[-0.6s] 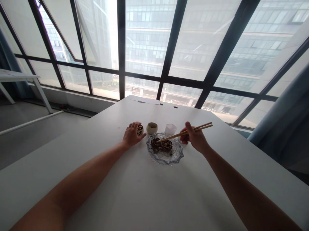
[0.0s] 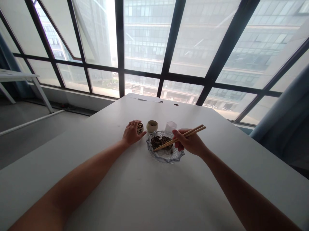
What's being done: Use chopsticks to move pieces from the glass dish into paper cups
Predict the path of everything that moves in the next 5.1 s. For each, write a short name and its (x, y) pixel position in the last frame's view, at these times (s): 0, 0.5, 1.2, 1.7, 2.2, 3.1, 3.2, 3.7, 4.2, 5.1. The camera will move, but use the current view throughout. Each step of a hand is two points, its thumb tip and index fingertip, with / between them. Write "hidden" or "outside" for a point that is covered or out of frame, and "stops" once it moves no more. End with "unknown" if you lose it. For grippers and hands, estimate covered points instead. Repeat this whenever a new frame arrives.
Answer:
pair of wooden chopsticks: (180, 138) (180, 138) (172, 124) (184, 131) (183, 132) (183, 131) (189, 127) (226, 119) (235, 119) (216, 123)
small translucent white cup: hidden hidden hidden hidden hidden hidden hidden (188, 135) (192, 130) (185, 136)
left hand: (144, 132)/(141, 122) (144, 132)/(142, 122) (144, 132)/(142, 122) (144, 132)/(142, 122) (144, 131)/(141, 122) (160, 119)/(158, 115) (161, 119)/(160, 116) (187, 138)/(186, 124) (188, 135)/(195, 119) (177, 128)/(178, 120)
right hand: (170, 131)/(174, 141) (172, 131)/(175, 141) (163, 120)/(166, 127) (177, 124)/(177, 133) (173, 128)/(176, 137) (175, 125)/(177, 133) (181, 120)/(182, 130) (217, 108)/(217, 121) (226, 108)/(226, 121) (207, 114)/(206, 126)

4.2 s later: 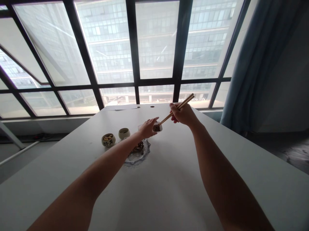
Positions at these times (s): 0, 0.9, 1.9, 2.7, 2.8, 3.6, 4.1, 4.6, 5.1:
pair of wooden chopsticks: (176, 110) (161, 118) (165, 116) (151, 131) (148, 132) (145, 129) stops
small translucent white cup: (157, 128) (153, 135) stops
left hand: (156, 133)/(159, 118) (145, 130)/(146, 122) (108, 139)/(105, 134) (111, 142)/(106, 135) stops
right hand: (167, 103)/(171, 114) (151, 112)/(158, 122) (156, 110)/(161, 119) (140, 127)/(151, 135) (138, 130)/(149, 137) (134, 126)/(143, 133) (137, 122)/(145, 131) (137, 123)/(145, 132) (135, 128)/(143, 134)

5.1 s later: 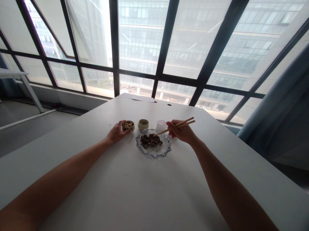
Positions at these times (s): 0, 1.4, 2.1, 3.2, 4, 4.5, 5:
pair of wooden chopsticks: (176, 126) (201, 120) (179, 125) (165, 133) (165, 132) (172, 127) (176, 122)
small translucent white cup: (172, 135) (181, 133) (174, 136) stops
left hand: (130, 130)/(126, 121) (179, 136)/(181, 122) (139, 119)/(138, 114) (132, 129)/(126, 120) (132, 129)/(127, 119) (144, 129)/(144, 118) (143, 130)/(146, 121)
right hand: (166, 123)/(169, 131) (192, 113)/(196, 123) (171, 118)/(173, 129) (155, 131)/(162, 138) (155, 129)/(161, 137) (168, 118)/(168, 128) (179, 112)/(174, 121)

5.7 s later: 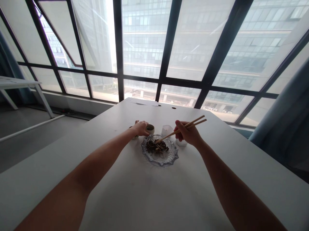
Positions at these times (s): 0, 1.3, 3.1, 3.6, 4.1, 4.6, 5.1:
pair of wooden chopsticks: (181, 130) (177, 134) (182, 132) (198, 123) (188, 132) (184, 133) (181, 133)
left hand: (149, 135)/(148, 127) (137, 135)/(132, 127) unknown
right hand: (175, 120)/(175, 132) (168, 129)/(173, 138) (175, 126)/(178, 135) (192, 116)/(190, 125) (180, 125)/(184, 134) (175, 127)/(180, 136) (173, 128)/(177, 137)

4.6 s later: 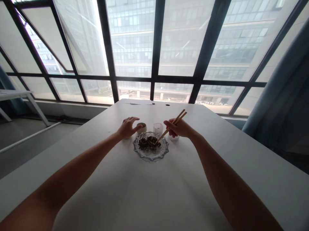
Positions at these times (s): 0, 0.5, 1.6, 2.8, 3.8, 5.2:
pair of wooden chopsticks: (171, 127) (168, 128) (211, 110) (209, 111) (169, 124) (172, 126)
small translucent white cup: (173, 137) (173, 137) (175, 133) (176, 131) (171, 135) (171, 135)
left hand: (142, 126)/(140, 120) (130, 133)/(124, 125) (176, 138)/(173, 125) (177, 134)/(176, 120) (131, 131)/(128, 124) (132, 134)/(126, 124)
right hand: (162, 122)/(168, 130) (160, 124)/(166, 132) (203, 101)/(204, 112) (201, 103)/(200, 115) (161, 119)/(166, 128) (164, 118)/(170, 128)

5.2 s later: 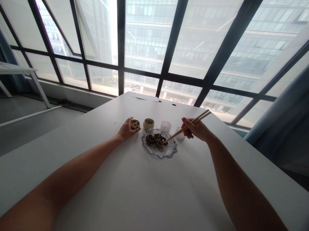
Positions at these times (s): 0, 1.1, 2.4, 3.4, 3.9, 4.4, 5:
pair of wooden chopsticks: (187, 127) (201, 119) (184, 125) (171, 126) (167, 129) stops
right hand: (181, 118)/(183, 128) (193, 110)/(193, 122) (179, 114)/(180, 126) (164, 118)/(167, 129) (158, 124)/(163, 133) (157, 124)/(162, 133) (158, 121)/(164, 132)

